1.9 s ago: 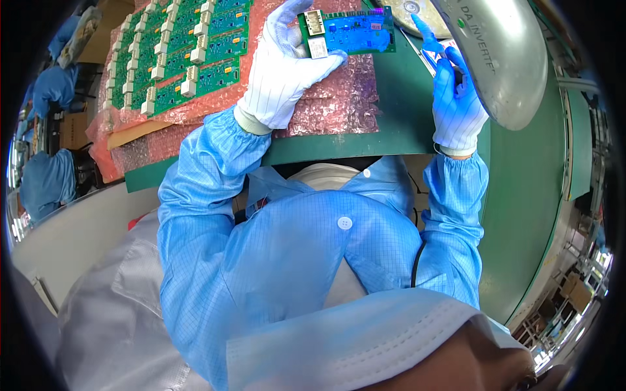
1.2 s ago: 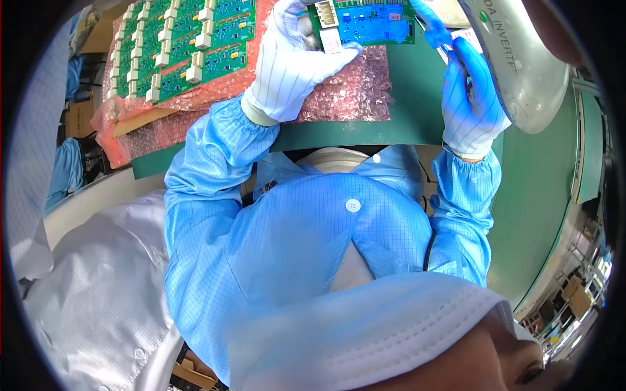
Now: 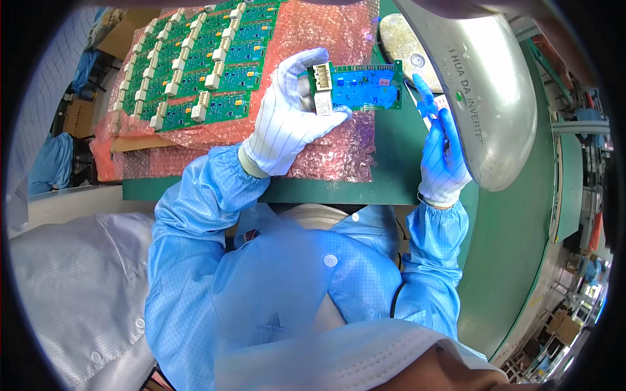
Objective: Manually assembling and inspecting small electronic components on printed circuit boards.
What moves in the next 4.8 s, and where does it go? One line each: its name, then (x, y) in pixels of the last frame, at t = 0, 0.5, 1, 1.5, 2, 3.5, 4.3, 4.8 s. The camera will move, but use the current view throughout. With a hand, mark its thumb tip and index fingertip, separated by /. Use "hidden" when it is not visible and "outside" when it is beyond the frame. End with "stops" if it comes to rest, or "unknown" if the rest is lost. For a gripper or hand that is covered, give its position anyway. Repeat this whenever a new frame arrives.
green circuit board with white connectors: (356, 87) (354, 93) (355, 94) (349, 101) (351, 96) (345, 94) (339, 96) (332, 103)
thin brush wrapped in cloth: (428, 107) (419, 112) (418, 108) (419, 118) (417, 117) (420, 108) (405, 83) (391, 76)
left hand: (349, 122)/(316, 55) (348, 128)/(314, 62) (346, 127)/(318, 61) (342, 135)/(315, 69) (346, 130)/(315, 63) (332, 110)/(312, 61) (343, 122)/(302, 64) (352, 176)/(298, 62)
right hand: (442, 122)/(444, 110) (436, 118)/(457, 101) (449, 113)/(467, 90) (437, 132)/(452, 108) (435, 135)/(436, 123) (432, 107)/(425, 98) (406, 115)/(402, 104) (392, 103)/(380, 90)

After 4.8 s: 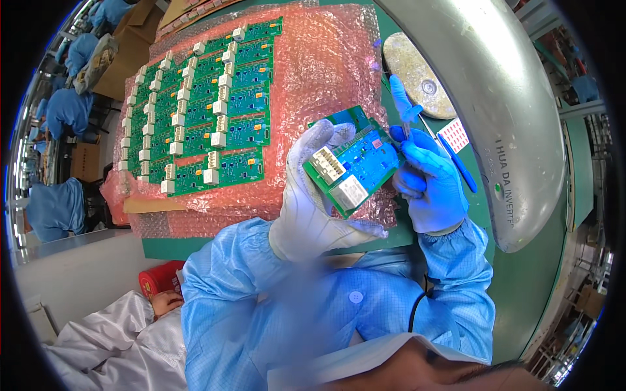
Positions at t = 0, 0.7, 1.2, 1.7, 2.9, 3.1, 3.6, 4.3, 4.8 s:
green circuit board with white connectors: (354, 168) (347, 172) (354, 176) (351, 173) (345, 182) (344, 183) (346, 184) (350, 188) (351, 189)
thin brush wrapped in cloth: (406, 115) (419, 147) (418, 169) (396, 157) (402, 155) (404, 162) (398, 165) (405, 156) (393, 165)
left hand: (382, 243)/(310, 120) (388, 193)/(309, 118) (382, 188)/(331, 137) (386, 184)/(337, 154) (379, 191)/(326, 165) (384, 195)/(330, 167) (386, 197)/(334, 168) (381, 199)/(333, 170) (381, 201)/(332, 173)
right hand: (410, 147)/(395, 131) (427, 161)/(423, 129) (433, 175)/(415, 143) (412, 162)/(401, 127) (416, 166)/(404, 130) (421, 172)/(408, 136) (420, 173)/(401, 142) (422, 175)/(402, 149) (416, 178)/(399, 155)

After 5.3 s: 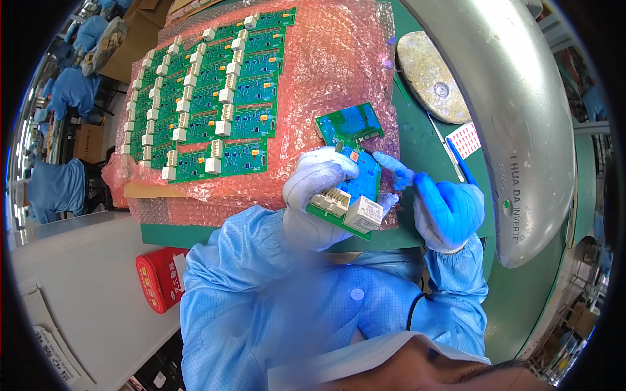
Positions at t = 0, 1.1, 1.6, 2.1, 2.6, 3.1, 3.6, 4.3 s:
green circuit board with white connectors: (354, 190) (332, 141) (334, 141) (331, 142) (333, 143) (328, 188) (341, 196) (352, 201)
thin brush wrapped in cloth: (404, 175) (406, 166) (398, 173) (397, 174) (398, 163) (427, 169) (400, 185) (400, 187)
left hand: (385, 203)/(335, 174) (315, 133)/(322, 99) (313, 133)/(326, 104) (307, 128)/(318, 122) (311, 117)/(307, 129) (372, 198)/(266, 130) (371, 211)/(335, 166) (344, 214)/(353, 184)
right hand: (424, 186)/(413, 165) (421, 185)/(420, 170) (413, 183)/(412, 171) (418, 188)/(419, 174) (415, 183)/(419, 163) (442, 197)/(448, 164) (421, 207)/(414, 176) (426, 208)/(415, 180)

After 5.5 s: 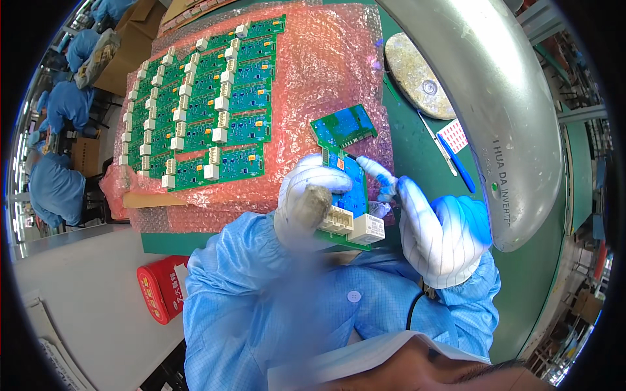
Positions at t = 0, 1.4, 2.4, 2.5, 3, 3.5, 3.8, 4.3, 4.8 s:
thin brush wrapped in cloth: (388, 184) (397, 173) (401, 175) (401, 175) (400, 174) (413, 164) (398, 181) stops
left hand: (365, 215)/(343, 184) (366, 210)/(341, 172) (367, 211)/(354, 177) (373, 224)/(353, 180) (369, 214)/(328, 166) (365, 205)/(352, 163) (365, 211)/(352, 171) (362, 204)/(341, 154) (376, 225)/(344, 167)
right hand: (431, 206)/(414, 177) (436, 198)/(419, 168) (440, 191)/(419, 177) (439, 190)/(419, 177) (441, 200)/(418, 175) (456, 183)/(429, 156) (439, 194)/(411, 174) (435, 190)/(410, 174) (435, 201)/(412, 182)

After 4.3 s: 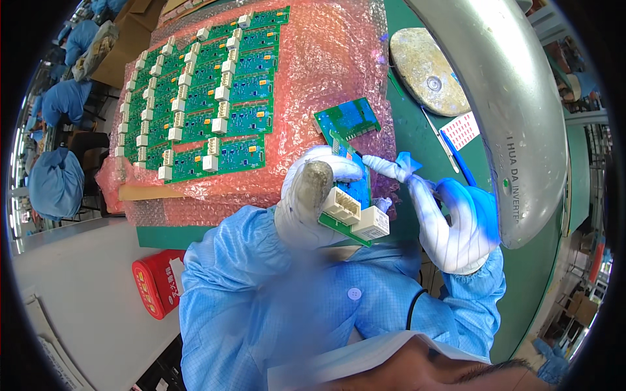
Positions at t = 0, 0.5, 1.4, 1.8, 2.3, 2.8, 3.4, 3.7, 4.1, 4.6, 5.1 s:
green circuit board with white connectors: (353, 194) (352, 194) (354, 198) (365, 204) (351, 201) (349, 204) (352, 204) (354, 202) (357, 202) (364, 216) (360, 214)
thin brush wrapped in cloth: (402, 173) (404, 174) (406, 178) (400, 177) (421, 182) (418, 178) (419, 184) (421, 180) (414, 187) (407, 185) (418, 182)
left hand: (365, 198)/(350, 146) (380, 220)/(353, 158) (370, 217)/(363, 181) (374, 226)/(381, 190) (369, 210)/(321, 159) (370, 216)/(315, 169) (372, 217)/(333, 177) (370, 216)/(359, 180) (370, 211)/(370, 176) (369, 220)/(374, 194) (376, 213)/(373, 178)
right hand: (439, 186)/(416, 169) (439, 197)/(418, 177) (443, 198)/(423, 180) (433, 197)/(415, 177) (444, 206)/(439, 187) (439, 210)/(430, 186) (437, 211)/(431, 190) (444, 201)/(436, 181) (443, 207)/(434, 183) (440, 213)/(430, 187) (449, 206)/(440, 180)

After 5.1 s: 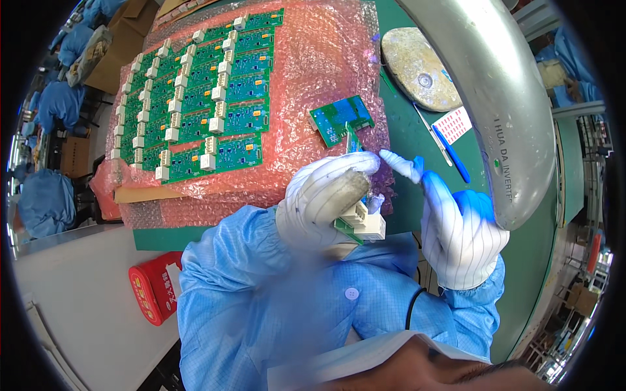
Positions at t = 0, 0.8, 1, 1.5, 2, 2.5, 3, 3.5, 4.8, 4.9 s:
green circuit board with white connectors: (358, 205) (363, 207) (362, 206) (353, 184) (352, 141) (380, 155) (483, 166) (524, 174) (531, 170) (531, 170)
thin brush wrapped in cloth: (414, 171) (401, 174) (417, 164) (422, 141) (410, 158) stops
green circuit board with blue coating: (341, 119) (341, 119) (341, 119) (341, 119) (341, 119) (341, 119) (341, 119) (339, 116) (410, 193) (409, 194)
left hand: (373, 205)/(370, 168) (384, 208)/(390, 181) (379, 203)/(372, 177) (363, 193)/(342, 139) (369, 167)/(323, 98) (375, 188)/(341, 113) (358, 152)/(354, 109) (330, 142)/(313, 95) (384, 214)/(391, 166) (383, 215)/(390, 168)
right hand: (444, 195)/(434, 169) (434, 201)/(423, 175) (441, 191)/(433, 165) (437, 164)/(427, 139) (446, 158)/(447, 149) (448, 152)/(430, 141) (519, 170)/(515, 161) (500, 163)/(503, 162) (454, 182)/(428, 153) (453, 178)/(426, 152)

